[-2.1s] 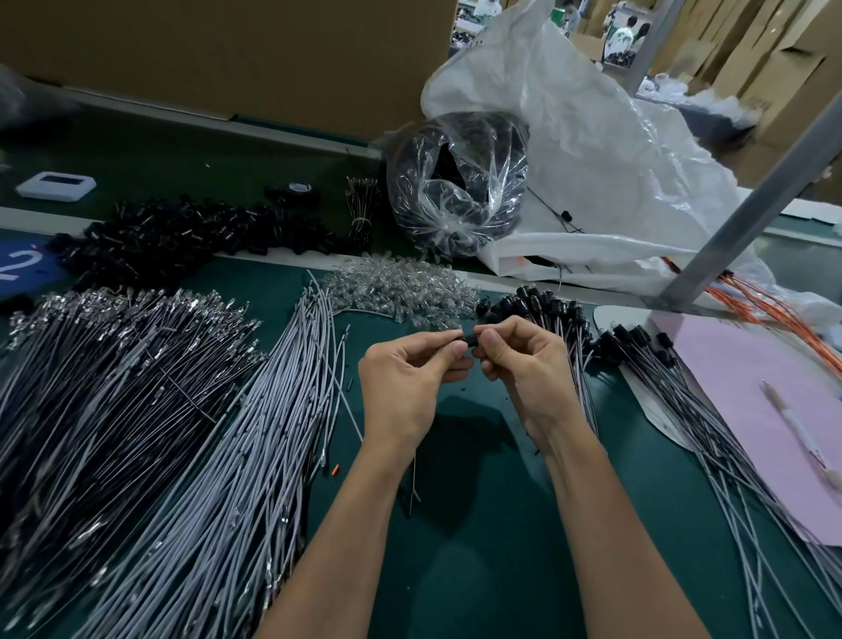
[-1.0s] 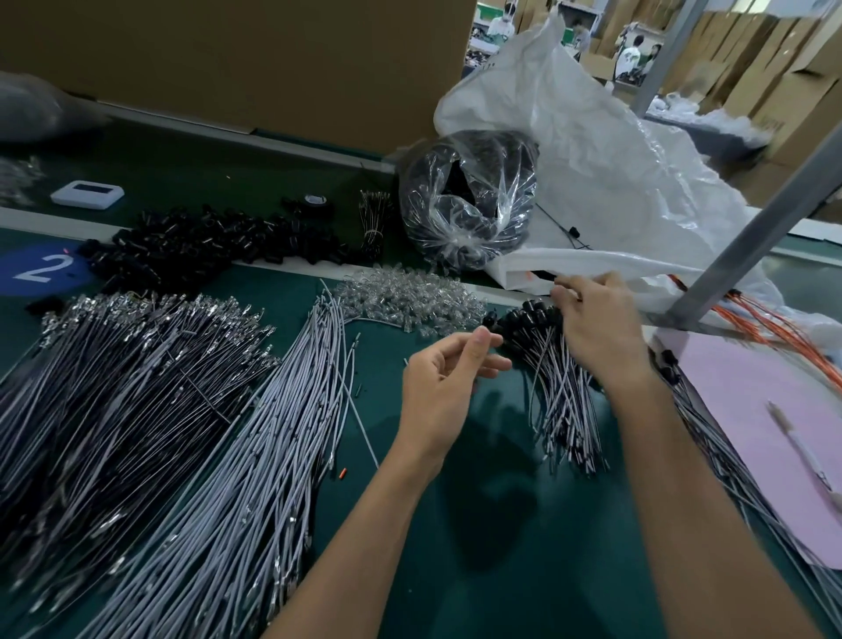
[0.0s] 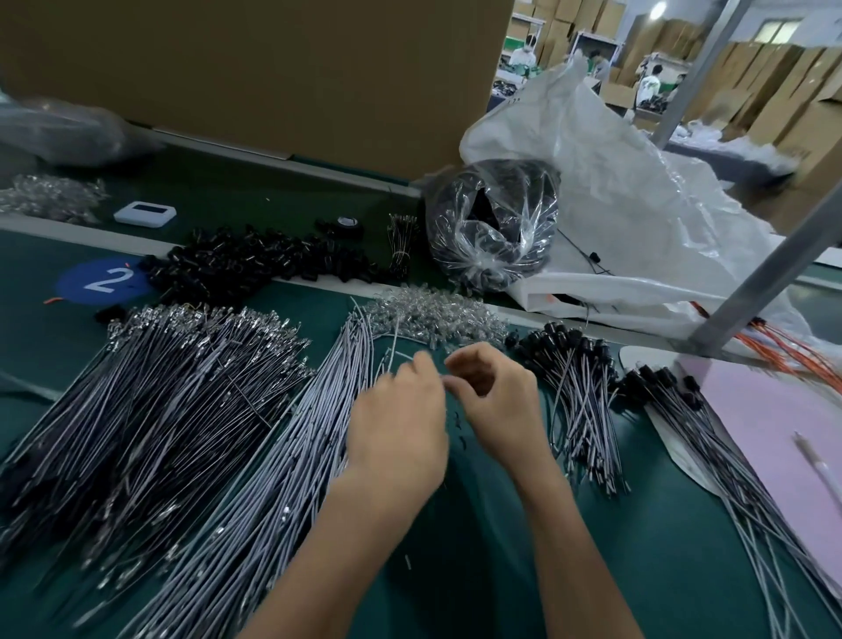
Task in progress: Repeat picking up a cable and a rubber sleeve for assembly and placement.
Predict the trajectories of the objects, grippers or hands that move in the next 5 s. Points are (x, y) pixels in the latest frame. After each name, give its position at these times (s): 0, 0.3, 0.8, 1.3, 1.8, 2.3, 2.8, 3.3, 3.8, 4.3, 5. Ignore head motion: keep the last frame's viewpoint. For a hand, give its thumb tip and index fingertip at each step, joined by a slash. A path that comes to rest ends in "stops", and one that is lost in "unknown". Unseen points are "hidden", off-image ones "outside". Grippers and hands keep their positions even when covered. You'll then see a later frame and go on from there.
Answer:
short grey wire: (441, 372) (492, 354) (483, 348) (475, 353) (472, 348) (461, 355) (460, 359) (460, 358) (466, 354) (484, 340) (488, 346)
short black wire: hidden hidden hidden hidden hidden (272, 340) (442, 378) (457, 365) (463, 357) (478, 346) (482, 351)
left hand: (421, 396)/(425, 367) (408, 389)/(393, 376) (285, 378)/(290, 376) (280, 390)/(286, 402) (269, 378)/(278, 373) (273, 338)/(271, 335) (390, 400)/(447, 378) (442, 427)/(486, 414) (458, 402)/(483, 396) (356, 283)/(369, 261) (433, 261)/(425, 259)
right hand: (443, 374)/(439, 366) (486, 351)/(471, 342) (482, 350)/(475, 344) (475, 353)/(470, 348) (472, 355)/(466, 351) (464, 362)/(457, 358) (453, 366)/(445, 368) (452, 359)/(450, 368) (461, 358)/(462, 358) (482, 353)/(479, 348) (485, 351)/(482, 346)

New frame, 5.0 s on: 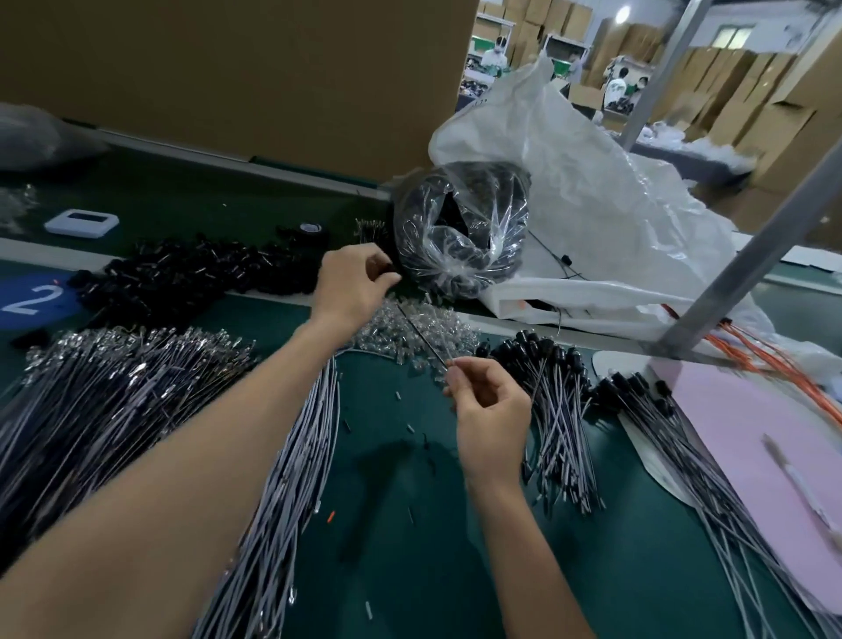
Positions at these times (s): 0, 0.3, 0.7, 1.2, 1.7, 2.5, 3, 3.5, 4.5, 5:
short grey wire: (451, 366) (506, 367) (526, 385) (520, 388) (509, 390) (492, 402) (482, 406) (486, 406) (491, 399) (485, 399)
short black wire: (447, 369) (501, 367) (521, 390) (516, 395) (504, 398) (485, 402) (477, 407) (481, 403) (487, 405) (482, 401)
black rubber sleeve: (388, 270) (430, 354) (432, 355) (431, 354) (464, 379) (418, 355) (421, 357) (421, 354) (443, 364) (454, 371)
left hand: (396, 272)/(388, 270) (440, 364)/(434, 340) (425, 361)/(427, 341) (423, 358)/(424, 345) (459, 379)/(448, 359) (410, 355)/(399, 346) (415, 354)/(406, 345) (413, 350)/(404, 342) (436, 358)/(427, 349) (445, 363)/(437, 352)
right hand: (451, 368)/(447, 364) (505, 367)/(509, 356) (518, 389)/(523, 379) (513, 394)/(518, 384) (502, 392)/(506, 383) (494, 402)/(492, 402) (485, 410)/(483, 411) (489, 408)/(487, 411) (494, 401)/(493, 404) (486, 405)/(488, 408)

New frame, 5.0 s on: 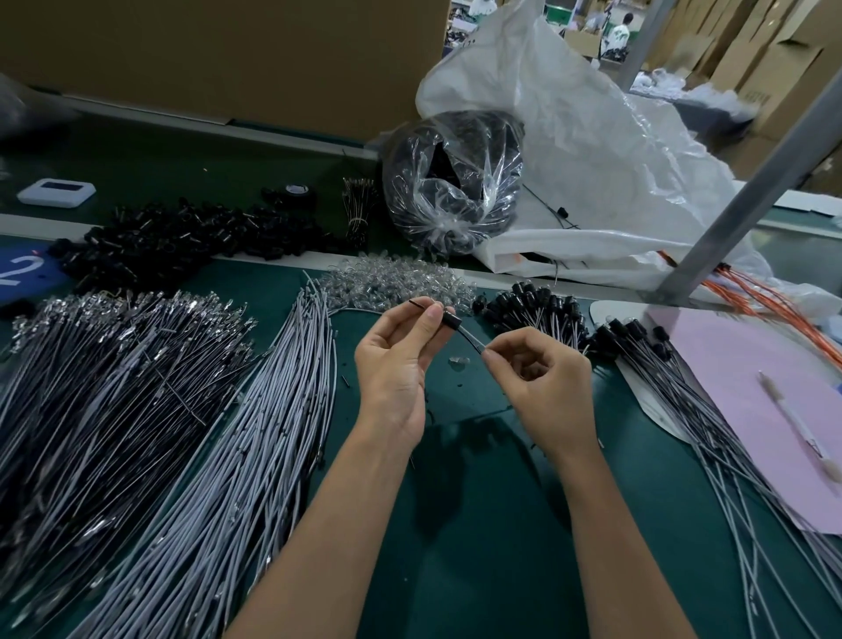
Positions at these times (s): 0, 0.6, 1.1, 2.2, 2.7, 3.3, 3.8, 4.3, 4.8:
short grey wire: (482, 347) (473, 339) (427, 314) (493, 404) (490, 397) (491, 393) stops
short black wire: (479, 349) (472, 340) (419, 313) (498, 408) (492, 397) (495, 396) stops
black rubber sleeve: (450, 320) (473, 336) (483, 339) (481, 365) (475, 369) (467, 343) (471, 335) stops
left hand: (440, 312)/(432, 302) (469, 329)/(473, 320) (370, 293)/(373, 287) (487, 341)/(478, 330) (469, 326)/(465, 315) (458, 310)/(462, 304) (471, 315)/(460, 310) (477, 320)/(471, 306) (470, 320)/(468, 308)
right hand: (483, 353)/(485, 356) (467, 349)/(474, 337) (476, 347)/(487, 341) (471, 356)/(479, 310) (461, 364)/(460, 348) (463, 361)/(463, 360) (471, 351)/(466, 352) stops

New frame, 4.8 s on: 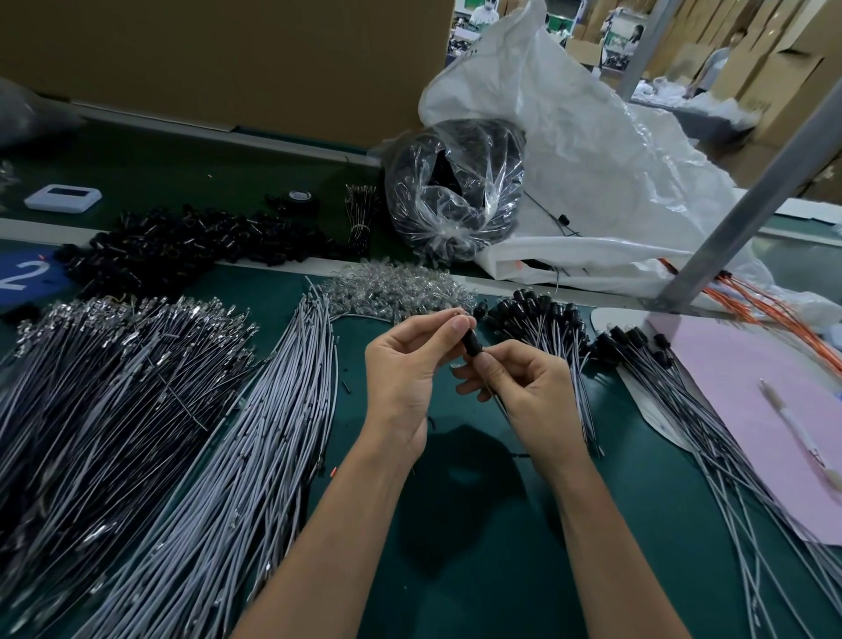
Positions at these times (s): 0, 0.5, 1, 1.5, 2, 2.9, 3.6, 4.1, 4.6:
short grey wire: (496, 397) (496, 396) (499, 398) (491, 386) (495, 389) (466, 381) (414, 397) (425, 387) (432, 387)
short black wire: (497, 398) (497, 398) (500, 400) (493, 387) (496, 390) (467, 382) (411, 397) (425, 387) (433, 387)
black rubber sleeve: (471, 343) (472, 342) (477, 344) (479, 319) (488, 323) (457, 302) (423, 307) (461, 335) (471, 342)
small clear plastic insert: hidden hidden hidden hidden hidden hidden (442, 324) (478, 325) (480, 336)
left hand: (471, 326)/(469, 315) (472, 324)/(468, 315) (477, 328)/(477, 329) (501, 332)/(504, 317) (505, 342)/(505, 326) (474, 318)/(480, 311) (428, 317)/(420, 310) (463, 343)/(464, 326) (471, 350)/(473, 334)
right hand: (474, 356)/(465, 360) (474, 356)/(463, 358) (475, 355)/(464, 359) (482, 344)/(469, 360) (489, 343)/(477, 362) (468, 350)/(450, 353) (453, 341)/(445, 335) (489, 324)/(478, 326) (482, 335)/(477, 333)

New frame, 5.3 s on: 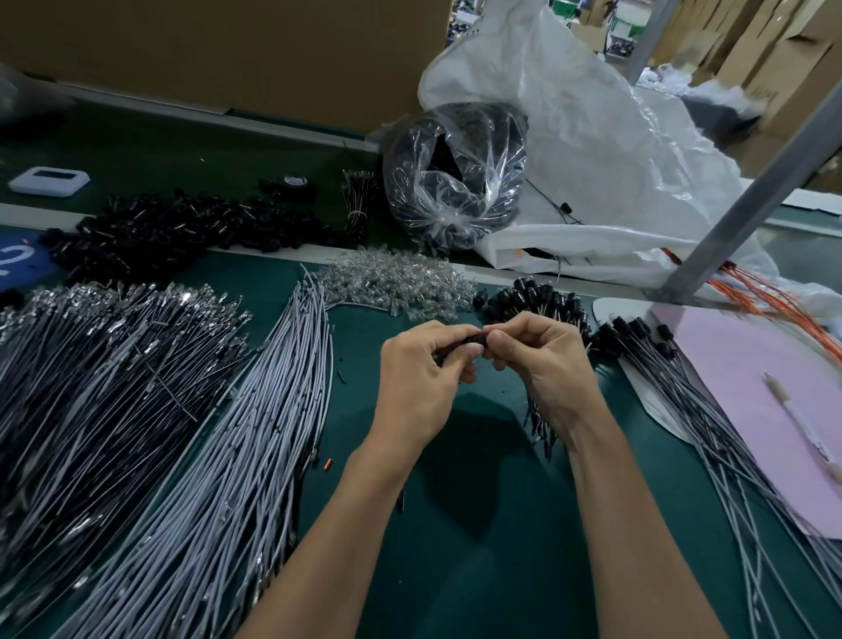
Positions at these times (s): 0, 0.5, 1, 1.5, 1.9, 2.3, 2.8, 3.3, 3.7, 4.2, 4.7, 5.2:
short grey wire: (434, 375) (444, 369) (607, 373) (592, 405) (592, 405) (592, 405) (592, 405) (592, 405) hidden hidden hidden hidden
short black wire: (434, 375) (444, 369) (605, 372) hidden hidden hidden hidden hidden hidden hidden hidden hidden
black rubber sleeve: (478, 340) (488, 331) (607, 285) hidden hidden hidden hidden hidden hidden hidden hidden hidden
long grey wire: hidden hidden hidden hidden hidden (316, 415) (338, 425) (366, 427) (389, 433) (476, 435) (544, 465) (494, 476)
left hand: (474, 346)/(482, 328) (485, 341)/(491, 323) (399, 287)/(447, 296) (353, 306)/(347, 283) (342, 348)/(322, 351) (363, 325)/(360, 337) (401, 354)/(408, 347) (405, 393)/(410, 395) (400, 436)/(394, 438) (339, 542)/(350, 542) (237, 367)/(230, 353) (200, 368)/(222, 371)
right hand: (486, 339)/(484, 338) (495, 327)/(488, 321) (601, 267)/(587, 268) (437, 332)/(424, 331) (418, 352)/(406, 351) (413, 330)/(405, 320) (436, 322)/(428, 325) (467, 312)/(455, 319) (473, 310)/(463, 301) (598, 295)/(601, 292) (559, 304)/(540, 304) (497, 324)/(481, 328)

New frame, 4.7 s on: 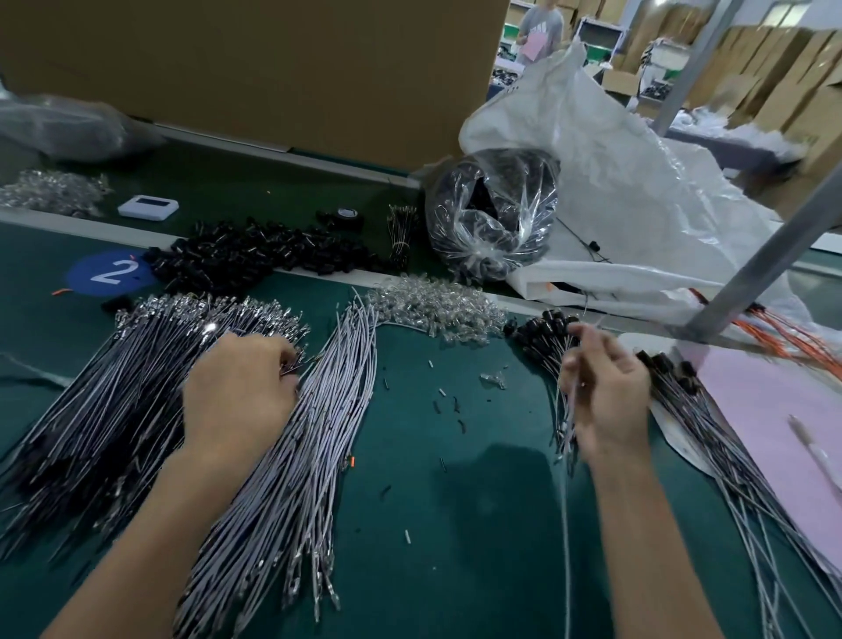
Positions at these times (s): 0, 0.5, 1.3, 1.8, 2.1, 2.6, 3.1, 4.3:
long grey wire: (566, 474) (519, 482) (525, 467) (518, 478) (518, 475) (528, 461) (523, 458) (542, 493)
short black wire: hidden (298, 353) (422, 344) (496, 398) (502, 403) (511, 403) (502, 401) (521, 404)
black rubber sleeve: hidden hidden hidden hidden hidden hidden (332, 249) (488, 340)
left hand: (301, 369)/(296, 356) (269, 367)/(286, 372) (414, 346)/(429, 340) (468, 437)/(497, 436) (475, 456)/(497, 461) (324, 291)/(322, 284) (321, 269)/(331, 269) (495, 348)/(493, 335)
right hand: (584, 331)/(567, 330) (526, 346)/(512, 349) (505, 351)/(492, 354) (493, 359)/(475, 366) (501, 357)/(486, 367) (499, 358)/(497, 363) (487, 360)/(486, 365) (504, 359)/(507, 361)

